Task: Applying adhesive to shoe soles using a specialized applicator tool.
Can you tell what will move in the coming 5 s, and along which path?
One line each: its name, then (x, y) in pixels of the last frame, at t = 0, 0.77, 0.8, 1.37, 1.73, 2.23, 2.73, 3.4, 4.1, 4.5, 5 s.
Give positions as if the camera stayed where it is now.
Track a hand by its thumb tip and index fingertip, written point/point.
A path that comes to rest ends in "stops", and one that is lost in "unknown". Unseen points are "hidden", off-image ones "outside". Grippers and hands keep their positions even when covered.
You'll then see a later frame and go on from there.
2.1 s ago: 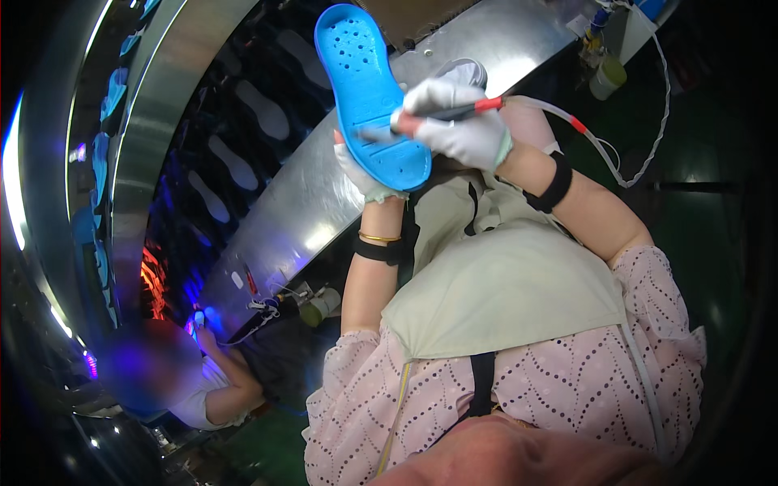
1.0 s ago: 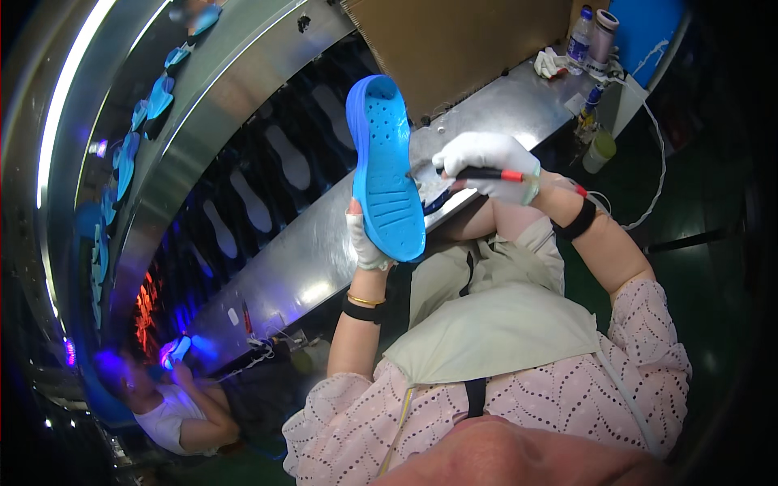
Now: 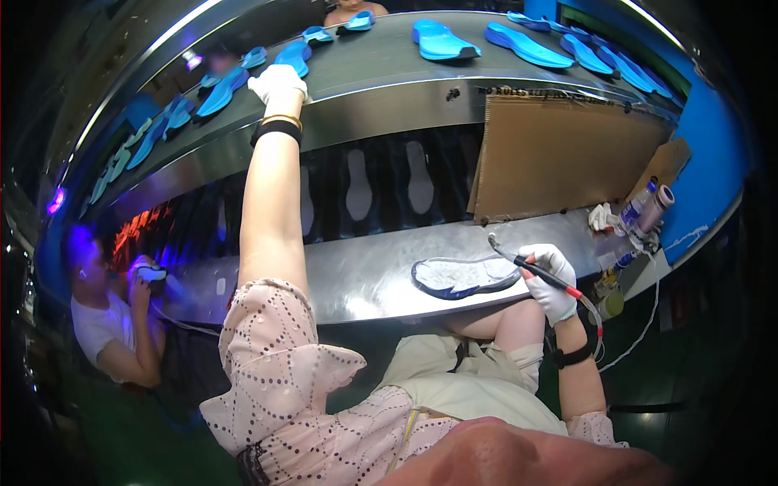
adhesive applicator brush with hose: (537, 271) (540, 270) (539, 272) (491, 257) (476, 283) (481, 315) (480, 326) (480, 313) (471, 317) (479, 301) (498, 277)
blue shoe sole: (292, 58) (398, 305) (405, 317) (456, 307) (446, 305) (431, 310) (426, 276) (414, 245) (440, 271) (434, 271) (356, 209)
left hand: (290, 84)/(288, 80) (343, 198)/(369, 212) (366, 214)/(391, 226) (410, 257)/(456, 249) (407, 252)/(446, 249) (397, 261)/(443, 261) (395, 284)/(447, 266) (374, 250)/(437, 235) (435, 237)/(454, 253) (437, 238)/(450, 254) (339, 211)/(383, 191)
right hand: (522, 269)/(529, 260) (524, 269)/(528, 259) (523, 271)/(527, 261) (469, 253)/(476, 243) (460, 284)/(464, 269) (459, 322)/(462, 312) (461, 328)/(463, 320) (457, 318)/(460, 307) (451, 333)/(455, 327) (458, 312)/(462, 309) (480, 284)/(480, 273)

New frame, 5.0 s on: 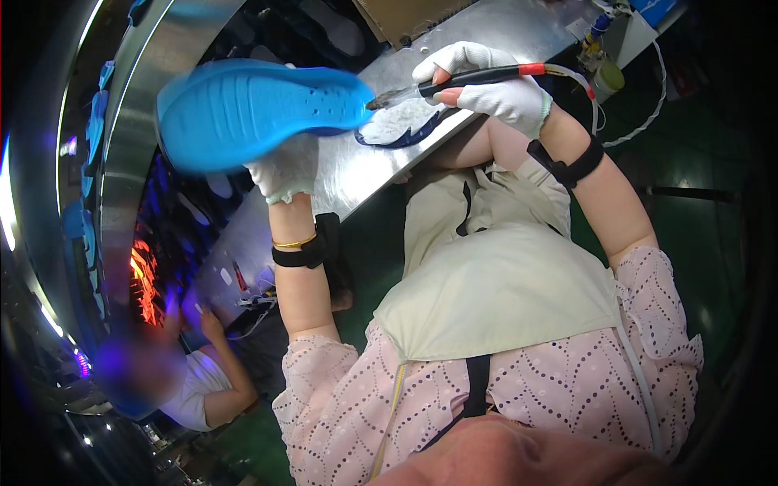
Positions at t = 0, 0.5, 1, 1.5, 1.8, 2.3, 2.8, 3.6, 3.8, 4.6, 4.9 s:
adhesive applicator brush with hose: (464, 79) (437, 70) (428, 163) (447, 150) (446, 139) (454, 160) (438, 179) (419, 180) (419, 180) (412, 199) (392, 195)
blue shoe sole: (258, 113) (415, 154) (390, 150) (368, 145) (360, 143) (342, 110) (334, 102) (363, 104) (393, 125) (334, 125) (342, 131)
left hand: (231, 132)/(271, 75) (365, 136)/(416, 110) (337, 146)/(363, 113) (308, 150)/(350, 104) (297, 154)/(343, 105) (306, 155)/(352, 98) (296, 147)/(345, 95) (300, 125)/(360, 105) (332, 123)/(370, 120) (291, 159)/(345, 121) (299, 174)/(346, 129)
right hand: (447, 98)/(438, 85) (407, 79)/(408, 68) (411, 165)/(397, 149) (421, 174)/(414, 159) (416, 156)/(413, 149) (416, 178)/(418, 169) (409, 194)/(412, 181) (398, 202)/(396, 181) (412, 215)/(401, 198) (392, 213)/(393, 205) (369, 193)/(369, 186)

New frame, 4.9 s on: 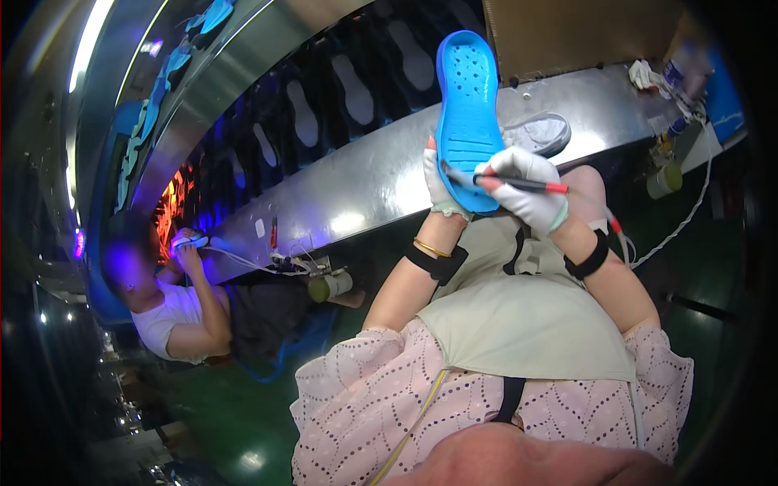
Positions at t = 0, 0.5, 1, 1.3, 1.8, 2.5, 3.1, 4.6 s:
adhesive applicator brush with hose: (511, 183) (508, 161) (523, 136) (538, 156) (567, 136) (536, 137) stops
blue shoe sole: (468, 122) (463, 128) (455, 136) (436, 115) outside stops
blue shoe sole: hidden hidden (225, 17) (225, 17) (225, 17) hidden hidden (248, 2)
left hand: (423, 137)/(475, 120) (417, 149)/(471, 130) (411, 154)/(458, 136) (395, 141)/(445, 119) outside outside outside (229, 10)/(238, 15)
right hand: (491, 174)/(493, 169) (489, 150)/(488, 145) (502, 139)/(501, 128) (519, 160)/(518, 149) (550, 143)/(551, 130) (541, 139)/(535, 130) (544, 140)/(540, 130) (547, 141)/(542, 132)

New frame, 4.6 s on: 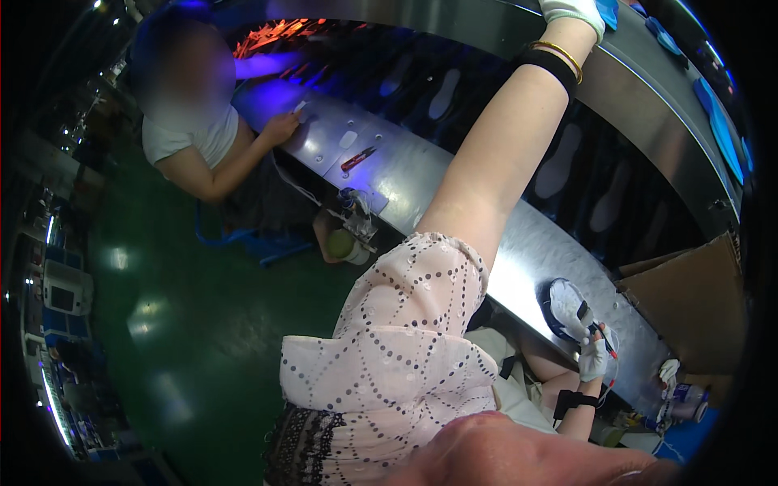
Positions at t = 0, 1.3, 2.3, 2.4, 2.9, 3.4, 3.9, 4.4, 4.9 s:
adhesive applicator brush with hose: (597, 329) (596, 329) (621, 368) (624, 355) (614, 360) (555, 377) (563, 381) (554, 388) (558, 383)
blue shoe sole: (605, 13) (626, 20) (534, 346) (532, 343) (547, 349) (531, 330) (534, 317) (548, 276) (558, 260)
left hand: (605, 5)/(597, 12) (631, 22)/(627, 31) (559, 273)/(590, 308) (559, 271)/(590, 301) (571, 288)/(597, 305) (566, 268)/(588, 295) (534, 308)/(553, 317) (527, 271)/(578, 285) (538, 253)/(588, 273)
right hand: (597, 336)/(601, 326) (596, 334)/(599, 323) (613, 361)/(626, 343) (614, 345)/(626, 329) (603, 344)/(622, 326) (548, 365)/(557, 359) (551, 369)/(558, 363) (541, 376)/(551, 374) (540, 373)/(545, 369)

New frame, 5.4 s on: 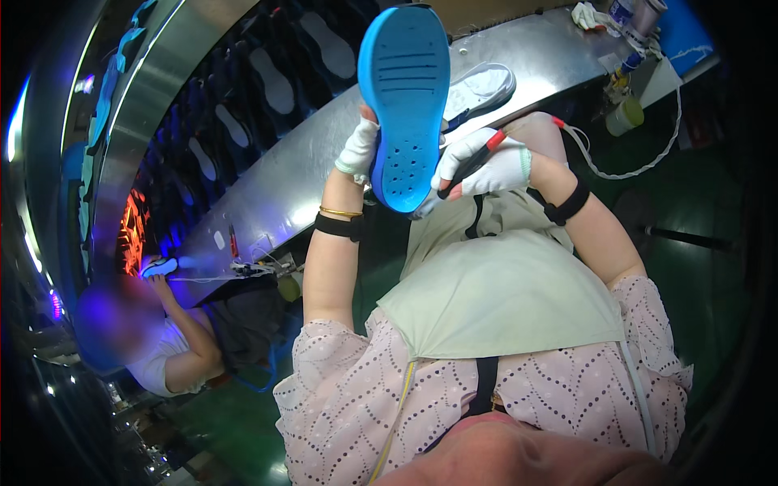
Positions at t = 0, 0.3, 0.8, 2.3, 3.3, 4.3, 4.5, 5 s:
adhesive applicator brush with hose: (468, 166) (461, 156) (465, 137) (461, 93) (459, 144) (455, 160) (461, 150) (453, 174)
blue shoe sole: (406, 107) (405, 109) (404, 123) (423, 147) (384, 129) (365, 90) (366, 88) (376, 77)
left hand: (362, 107)/(433, 103) (373, 84)/(423, 96) (384, 89)/(420, 103) (365, 130)/(417, 106) (324, 125)/(376, 93) (324, 127)/(373, 81) (323, 127)/(372, 80) (323, 115)/(377, 80)
right hand: (457, 198)/(449, 186) (449, 176)/(443, 170) (446, 160)/(446, 154) (429, 102)/(428, 91) (430, 160)/(430, 155) (421, 173)/(426, 164) (428, 156)/(430, 151) (425, 182)/(426, 174)

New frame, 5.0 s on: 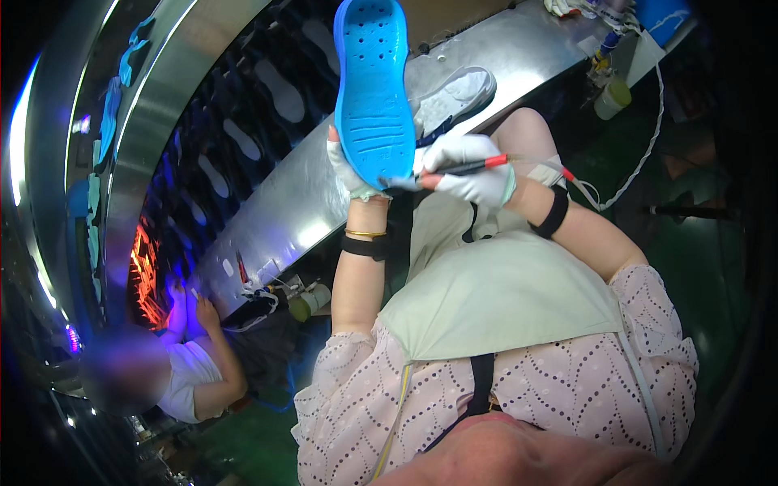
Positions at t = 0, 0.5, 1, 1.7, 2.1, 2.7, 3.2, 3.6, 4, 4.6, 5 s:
adhesive applicator brush with hose: (455, 171) (436, 169) (454, 137) (438, 168) (423, 182) (452, 94) (452, 75) (499, 80) (494, 85) (485, 98) (483, 92)
blue shoe sole: (373, 90) (392, 97) (424, 116) (368, 97) (365, 109) (380, 114) (361, 115) outside outside outside hidden
blue shoe sole: hidden (122, 60) (122, 60) (122, 60) (122, 60) (122, 60) (122, 60) (122, 60) (122, 60) (92, 96) (315, 230)
left hand: (327, 129)/(375, 93) (332, 119)/(395, 96) (364, 103)/(401, 106) (332, 124)/(381, 95) (330, 143)/(374, 99) (333, 154)/(373, 118) (319, 168)/(361, 122) (160, 2)/outside (146, 46)/(129, 41) (47, 141)/(54, 121) (204, 141)/(225, 161)
right hand: (429, 182)/(429, 174) (419, 195)/(413, 180) (449, 166)/(436, 153) (413, 185)/(414, 176) (400, 194)/(401, 184) (419, 85)/(420, 84) (436, 85)/(429, 69) (481, 90)/(478, 72) (476, 94)/(477, 78) (464, 107)/(464, 93) (460, 101)/(460, 83)

